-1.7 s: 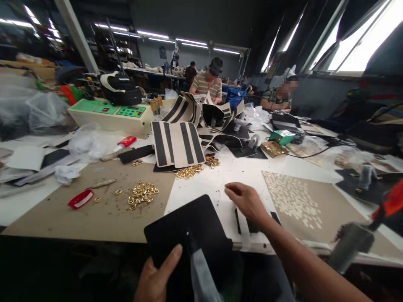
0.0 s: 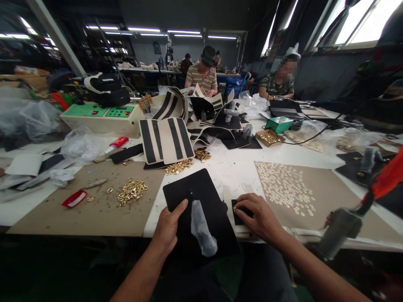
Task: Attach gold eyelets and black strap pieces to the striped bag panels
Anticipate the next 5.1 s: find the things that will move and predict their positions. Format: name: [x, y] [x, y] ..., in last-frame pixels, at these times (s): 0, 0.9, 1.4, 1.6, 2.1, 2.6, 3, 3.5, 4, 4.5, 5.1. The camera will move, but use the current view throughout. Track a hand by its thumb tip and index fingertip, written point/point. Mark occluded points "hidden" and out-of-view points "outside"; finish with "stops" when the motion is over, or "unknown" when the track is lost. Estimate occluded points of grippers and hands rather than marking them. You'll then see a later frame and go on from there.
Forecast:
striped bag panel with black reverse: [200, 218] [200, 218] [201, 218] [200, 218] [200, 219] [201, 219] [200, 219] [200, 220] [203, 234] [238, 280] [253, 275]
left hand: [188, 200]/[186, 192] [188, 200]/[187, 194] [188, 200]/[187, 193] [188, 200]/[186, 193] [188, 201]/[188, 194] [189, 200]/[187, 193] [189, 201]/[188, 194] [190, 202]/[188, 194] [196, 219]/[196, 207] outside/[232, 264] [245, 253]/[244, 238]
right hand: [238, 209]/[234, 208] [239, 209]/[235, 209] [236, 211]/[232, 209] [236, 209]/[233, 210] [239, 208]/[232, 208] [236, 209]/[233, 212] [237, 210]/[234, 208] [238, 209]/[235, 208] [251, 212]/[247, 203] outside/[224, 260] [254, 242]/[250, 246]

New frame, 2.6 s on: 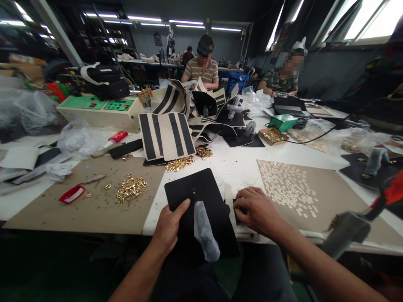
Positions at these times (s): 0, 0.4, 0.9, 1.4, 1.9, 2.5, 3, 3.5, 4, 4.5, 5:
striped bag panel with black reverse: [202, 218] [201, 218] [202, 219] [204, 234] [242, 285] [256, 278] [246, 248] [245, 242] [246, 244] [246, 238] [246, 241]
left hand: [190, 199]/[188, 191] [190, 200]/[189, 192] [192, 200]/[190, 192] [198, 218]/[198, 206] outside/[236, 267] [248, 255]/[247, 239] [236, 208]/[237, 208] [236, 205]/[238, 202] [234, 206]/[231, 182] [239, 206]/[238, 197] [240, 208]/[239, 198]
right hand: [238, 208]/[235, 212] [239, 210]/[236, 208] [241, 209]/[237, 208] [255, 213]/[251, 203] outside/[228, 264] [259, 245]/[253, 248] [247, 208]/[247, 210] [245, 206]/[245, 205] [245, 206]/[245, 203] [278, 206]/[276, 199] [310, 215]/[305, 214]

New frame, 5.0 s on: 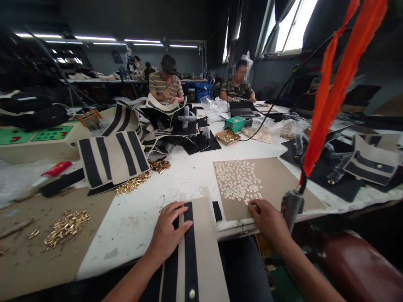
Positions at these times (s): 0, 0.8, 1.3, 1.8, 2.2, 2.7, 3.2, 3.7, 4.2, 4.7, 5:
grey electric screwdriver: [290, 210] [290, 210] [290, 210] [290, 210] [290, 210] [290, 210] [262, 198] [204, 187] [203, 188] stops
striped bag panel with black reverse: [192, 253] [194, 267] [192, 267] [192, 268] [192, 269] [194, 269] [191, 269] [188, 268] stops
small metal washer: [249, 204] hidden hidden [185, 218] stops
left hand: [188, 219]/[188, 209] [190, 227]/[188, 214] stops
right hand: [252, 207]/[251, 206] [250, 221]/[252, 224] [220, 217]/[223, 221] [188, 218]/[190, 223] [189, 216]/[189, 219] [282, 223]/[300, 213] [243, 202]/[245, 203] [178, 193]/[187, 199] [176, 196]/[186, 203] [173, 202]/[180, 207] [173, 203]/[179, 207]

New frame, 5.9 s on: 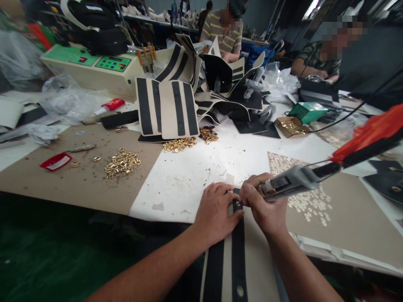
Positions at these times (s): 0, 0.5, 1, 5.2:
grey electric screwdriver: [285, 184] [283, 178] [339, 199] hidden
striped bag panel with black reverse: [178, 109] [178, 109] [178, 109] [139, 250]
right hand: [245, 185]/[251, 194] [244, 182]/[251, 192] [294, 195]/[284, 188] [76, 252]/[89, 233]

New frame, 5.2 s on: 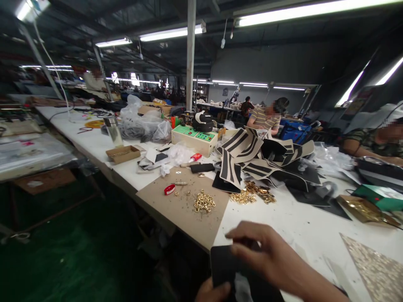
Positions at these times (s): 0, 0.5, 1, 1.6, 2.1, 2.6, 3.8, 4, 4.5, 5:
striped bag panel with black reverse: [242, 277] [235, 273] [229, 270] [283, 278] [282, 269] [283, 271] [289, 285] outside outside outside
gold eyelet: hidden [212, 204] [228, 205] [321, 267] [325, 282] [322, 277] stops
right hand: [234, 248]/[231, 239] [213, 202]/[212, 203] [229, 205]/[228, 205] [329, 274]/[325, 273] [330, 285]/[325, 284] [329, 282]/[323, 280] [358, 294]/[341, 279] outside outside outside

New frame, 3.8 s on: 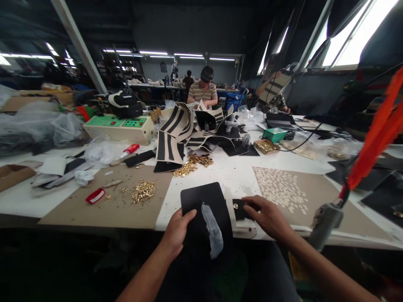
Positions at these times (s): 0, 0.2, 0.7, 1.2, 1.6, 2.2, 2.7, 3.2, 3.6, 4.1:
striped bag panel with black reverse: [207, 225] [215, 230] [259, 277] [247, 251] [246, 238] [245, 232] [244, 226] [244, 226] [243, 225] [242, 220]
left hand: [198, 208]/[200, 202] [208, 223]/[207, 214] [245, 290]/[237, 262] [244, 224]/[241, 219] [236, 203]/[236, 201] [234, 200]/[236, 200] [234, 198]/[235, 197] [234, 197]/[235, 196] [233, 198]/[235, 197] [230, 202]/[225, 181]
right hand: [245, 205]/[240, 201] [234, 231]/[230, 218] [256, 262]/[247, 263] [248, 226]/[242, 224] [244, 206]/[244, 208] stops

